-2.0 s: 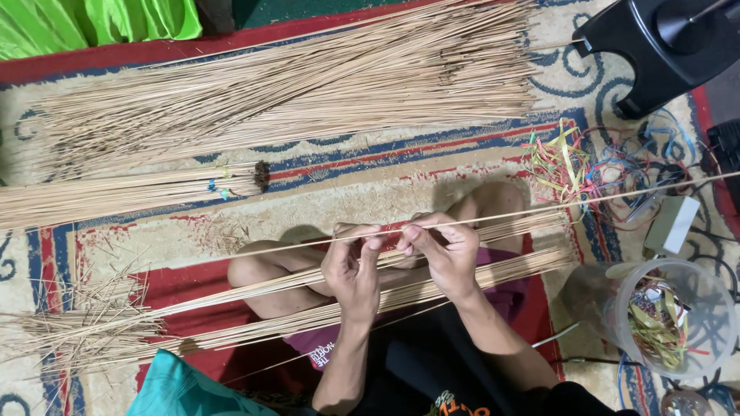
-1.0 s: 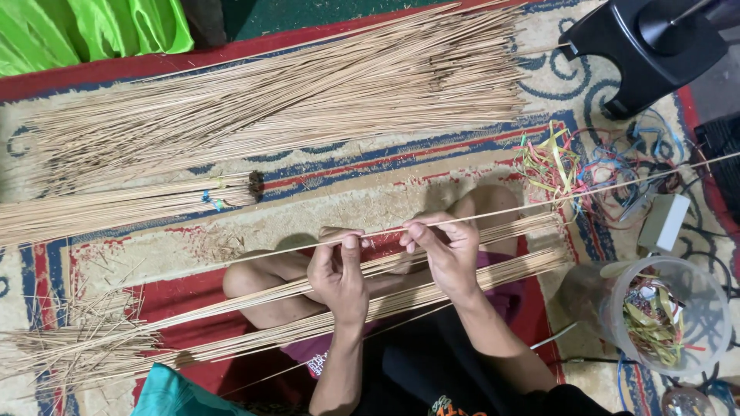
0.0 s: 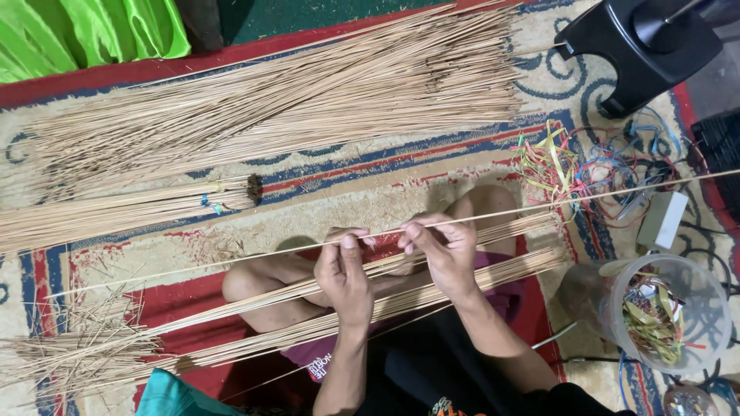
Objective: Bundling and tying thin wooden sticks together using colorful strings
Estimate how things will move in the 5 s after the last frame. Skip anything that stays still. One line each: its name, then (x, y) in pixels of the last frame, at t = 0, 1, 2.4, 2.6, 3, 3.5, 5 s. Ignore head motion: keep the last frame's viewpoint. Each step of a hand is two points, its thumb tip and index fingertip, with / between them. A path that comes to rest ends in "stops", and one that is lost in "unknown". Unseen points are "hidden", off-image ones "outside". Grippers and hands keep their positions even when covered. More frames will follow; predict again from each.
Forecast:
long thin wooden stick: (399, 230) (387, 231) (378, 229) (377, 228) (382, 226) (377, 229) (353, 227)
left hand: (347, 235)/(365, 233) (356, 233)/(361, 233) (337, 228)/(352, 228) (338, 227)/(354, 228) (331, 229)/(350, 230) (360, 223)/(376, 225) (338, 229)/(353, 228)
right hand: (408, 227)/(402, 226) (401, 227)/(397, 233) (422, 214)/(416, 216) (418, 214)/(413, 216) (418, 215)/(416, 216) (415, 217)/(409, 221) (430, 210)/(420, 210)

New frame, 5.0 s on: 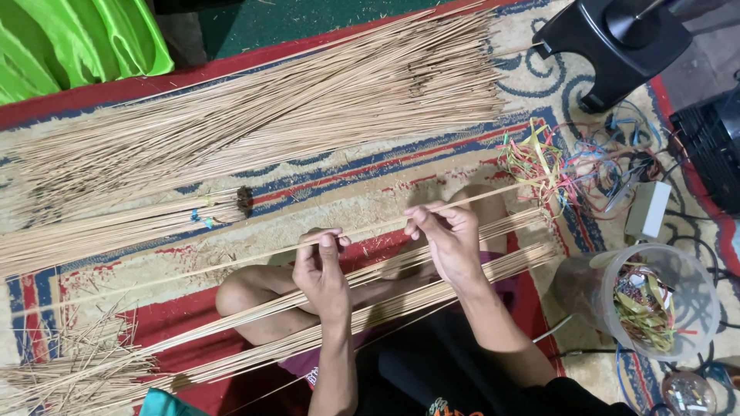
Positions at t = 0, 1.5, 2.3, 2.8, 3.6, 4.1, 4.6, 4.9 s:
long thin wooden stick: (341, 233) (295, 252) (277, 252) (257, 251) (246, 264) (235, 263) (218, 266) (212, 274)
left hand: (325, 236)/(340, 234) (337, 231)/(353, 230) (339, 226)/(352, 228) (352, 222)/(344, 237) (348, 230)/(330, 233) (346, 227)/(321, 234) (340, 229)/(316, 223) (359, 230)/(334, 222)
right hand: (416, 211)/(406, 212) (406, 212)/(412, 191) (424, 202)/(423, 197) (402, 226)/(398, 227) (415, 211)/(406, 209) (416, 214)/(410, 213) (434, 206)/(421, 209) (414, 218)/(403, 221)

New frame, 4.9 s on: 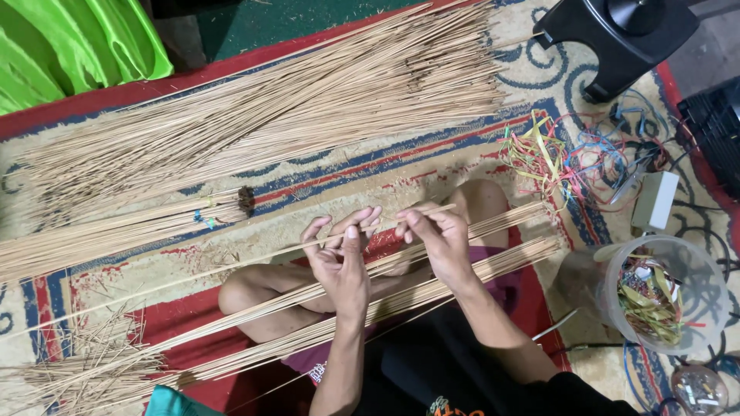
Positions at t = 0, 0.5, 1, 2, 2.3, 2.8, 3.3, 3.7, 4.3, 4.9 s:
long thin wooden stick: (208, 274) (200, 277) (190, 273) (204, 288) (196, 286) (211, 276) (216, 281) (211, 278) (239, 291) (309, 281)
left hand: (352, 227)/(328, 220) (343, 231)/(321, 221) (327, 236)/(310, 231) (328, 241)/(315, 247) (330, 236)/(318, 245) (346, 227)/(339, 228) (337, 231)/(332, 235) (343, 228)/(335, 229) (381, 255)/(377, 243) (372, 267)/(379, 267)
right hand: (409, 215)/(398, 218) (427, 207)/(407, 223) (414, 216)/(395, 217) (406, 223)/(401, 226) (412, 213)/(400, 223) (416, 207)/(402, 215) (407, 216)/(400, 217) (405, 218)/(415, 186) (424, 216)/(441, 216) (473, 228)/(476, 227)

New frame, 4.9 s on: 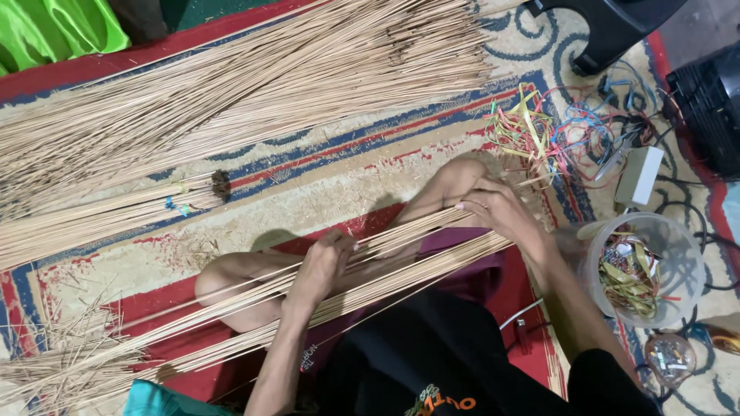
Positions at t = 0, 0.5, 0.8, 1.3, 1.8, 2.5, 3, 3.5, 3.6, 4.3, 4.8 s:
left hand: (354, 252)/(361, 251) (361, 265)/(356, 253) (358, 277)/(351, 260) (346, 259)/(345, 253) (345, 251)/(347, 246) (346, 247)/(347, 242) (347, 249)/(347, 243) stops
right hand: (458, 209)/(461, 207) (431, 249)/(428, 216) (424, 237)/(422, 225) (415, 232)/(417, 224) (412, 223)/(411, 222) (414, 221)/(411, 218) (415, 220)/(412, 214) (415, 219)/(409, 215) (416, 219)/(410, 216) (419, 222)/(414, 218) (420, 226)/(416, 222)

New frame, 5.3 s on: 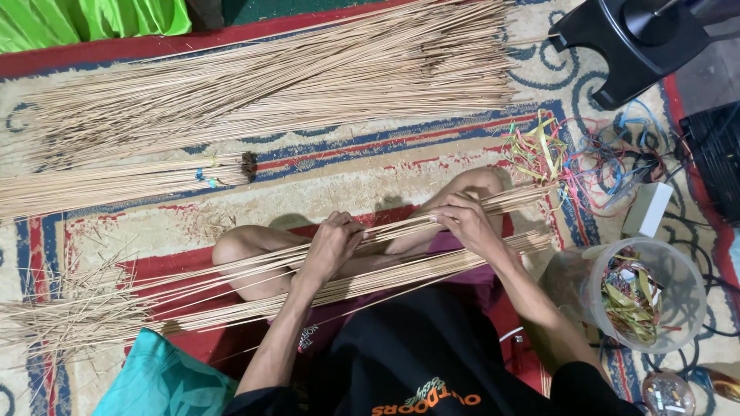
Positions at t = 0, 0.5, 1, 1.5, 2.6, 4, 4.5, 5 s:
long thin wooden stick: hidden hidden hidden hidden hidden hidden (325, 82) (384, 94)
left hand: (363, 237)/(366, 233) (364, 237)/(367, 234) (364, 239)/(368, 235) (364, 240)/(366, 236) (363, 238)/(369, 236) (274, 84)/(290, 97) (282, 86)/(293, 99) (260, 101)/(271, 99)
right hand: (435, 221)/(431, 217) (434, 225)/(430, 217) (435, 223)/(431, 219) (434, 226)/(432, 221) (434, 222)/(429, 219) (359, 62)/(357, 77) (348, 66)/(350, 74) (441, 75)/(438, 85)

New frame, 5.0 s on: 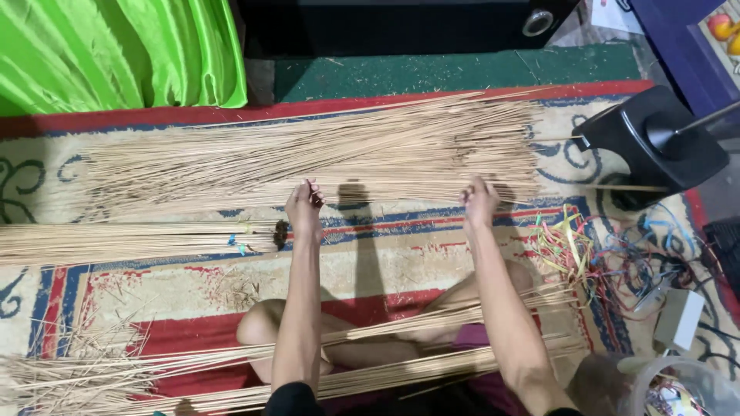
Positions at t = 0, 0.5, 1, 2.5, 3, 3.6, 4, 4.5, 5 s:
long thin wooden stick: (422, 186) (520, 255) (590, 280) (605, 304) (616, 301) (614, 307) (631, 285) (608, 304) (588, 315)
left hand: (303, 182)/(314, 181) (355, 262)/(370, 259) (355, 296)/(369, 293) (378, 313)/(397, 324) (370, 320)/(386, 317) (397, 314)/(402, 315) (416, 320)/(424, 321) (377, 307)/(392, 306) (403, 312)/(416, 313)
right hand: (477, 173)/(473, 181) (526, 242)/(510, 246) (481, 271)/(468, 276) (463, 297)/(453, 299) (481, 297)/(467, 297) (456, 309)/(446, 307) (437, 303)/(438, 311) (457, 297)/(444, 295) (434, 313)/(428, 314)

